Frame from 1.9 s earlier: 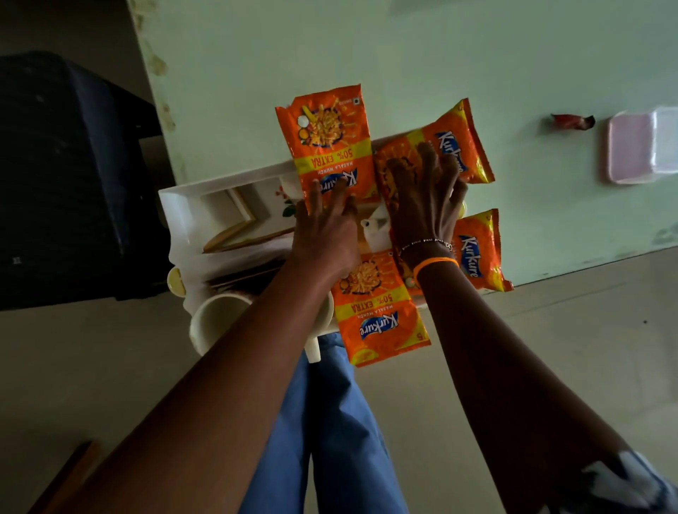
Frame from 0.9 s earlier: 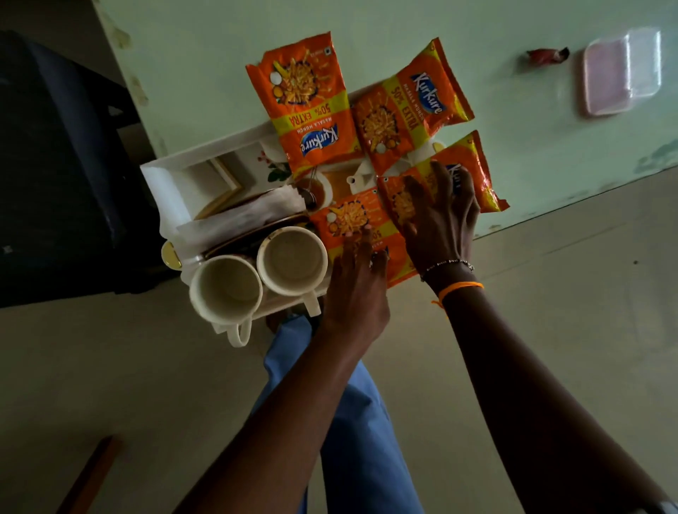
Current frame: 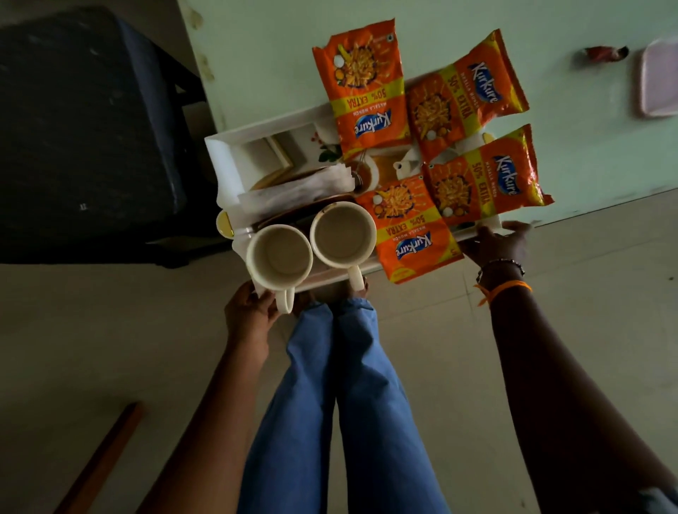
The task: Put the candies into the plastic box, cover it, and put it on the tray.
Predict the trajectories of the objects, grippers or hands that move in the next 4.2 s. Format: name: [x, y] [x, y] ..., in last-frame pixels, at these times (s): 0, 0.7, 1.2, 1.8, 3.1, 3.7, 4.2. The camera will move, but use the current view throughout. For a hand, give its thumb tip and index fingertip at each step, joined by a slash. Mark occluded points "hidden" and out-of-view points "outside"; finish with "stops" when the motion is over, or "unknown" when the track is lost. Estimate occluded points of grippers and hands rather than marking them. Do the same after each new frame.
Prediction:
white serving tray: [355, 187] [375, 138] [430, 14] outside [393, 7] stops
clear plastic box: [665, 76] [665, 76] [665, 76] [665, 76] outside [666, 116] [594, 134]
pink plastic lid: [657, 81] [657, 81] [657, 81] [657, 81] outside outside [671, 41]
left hand: [274, 289]/[270, 276] [284, 238]/[284, 236] [343, 113]/[342, 104] [347, 94]/[341, 95] outside outside [644, 138]/[594, 93]
right hand: [479, 228]/[499, 223] [505, 187]/[507, 174] [568, 53]/[571, 42] [569, 37]/[571, 29] outside outside outside

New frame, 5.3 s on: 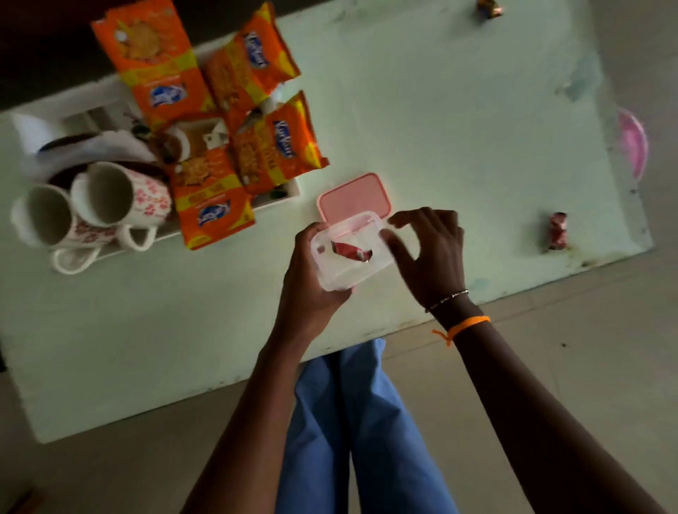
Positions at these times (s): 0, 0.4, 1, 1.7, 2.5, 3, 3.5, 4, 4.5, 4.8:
clear plastic box: [351, 251] [441, 238] [445, 172] [411, 147] [304, 293] [287, 298] [283, 313] [255, 340] [244, 292] [205, 289]
pink plastic lid: [354, 199] [354, 199] [354, 199] [354, 199] [341, 211] [348, 235] [264, 296] [231, 336] [229, 311] [183, 309]
red wrapped candy: [352, 252] [432, 236] [439, 178] [406, 155] [322, 280] [320, 284] hidden hidden hidden hidden
red wrapped candy: [557, 231] [562, 221] [438, 168] [412, 137] [310, 280] [294, 297] hidden hidden hidden hidden
gold and blue wrapped candy: [488, 8] [488, 8] [488, 8] [457, 87] [307, 295] [292, 305] hidden hidden hidden hidden
left hand: [361, 288]/[328, 226] [434, 277]/[425, 206] [441, 209]/[432, 139] [420, 180]/[389, 118] [310, 325]/[280, 270] [289, 336]/[248, 274] [274, 344]/[245, 271] [229, 354]/[214, 306] [234, 333]/[201, 262] [177, 297]/[173, 272]
right hand: [384, 229]/[392, 225] [548, 240]/[555, 213] [484, 122]/[493, 114] [466, 85]/[461, 80] [345, 246]/[325, 188] [358, 241]/[362, 202] [291, 331]/[287, 255] [280, 358]/[255, 291] [254, 243]/[253, 270] [227, 240]/[208, 252]

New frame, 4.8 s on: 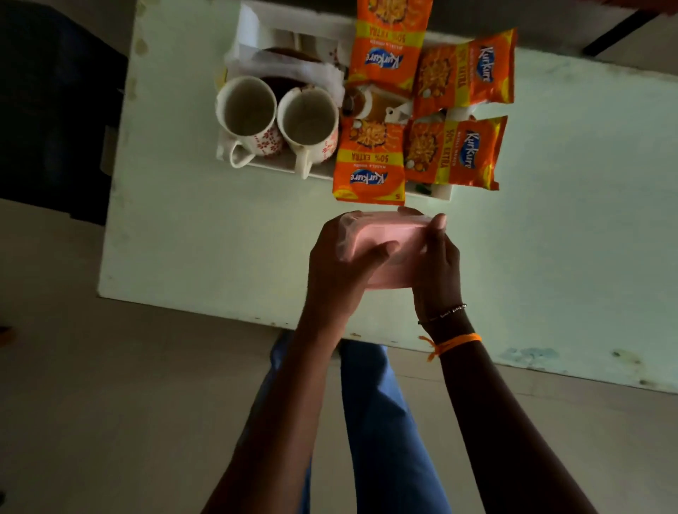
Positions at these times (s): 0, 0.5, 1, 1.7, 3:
clear plastic box: [383, 244] [269, 219] [248, 58] [303, 38] [305, 46]
pink plastic lid: [390, 254] [247, 219] [217, 25] [294, 18] [298, 30]
left hand: [396, 242]/[370, 216] [227, 191]/[256, 196] [208, 28]/[191, 38] [260, 24]/[268, 27] [270, 42]/outside
right hand: [433, 214]/[396, 214] [322, 182]/[301, 213] [290, 58]/[293, 57] [347, 39]/[347, 43] [338, 17]/[353, 23]

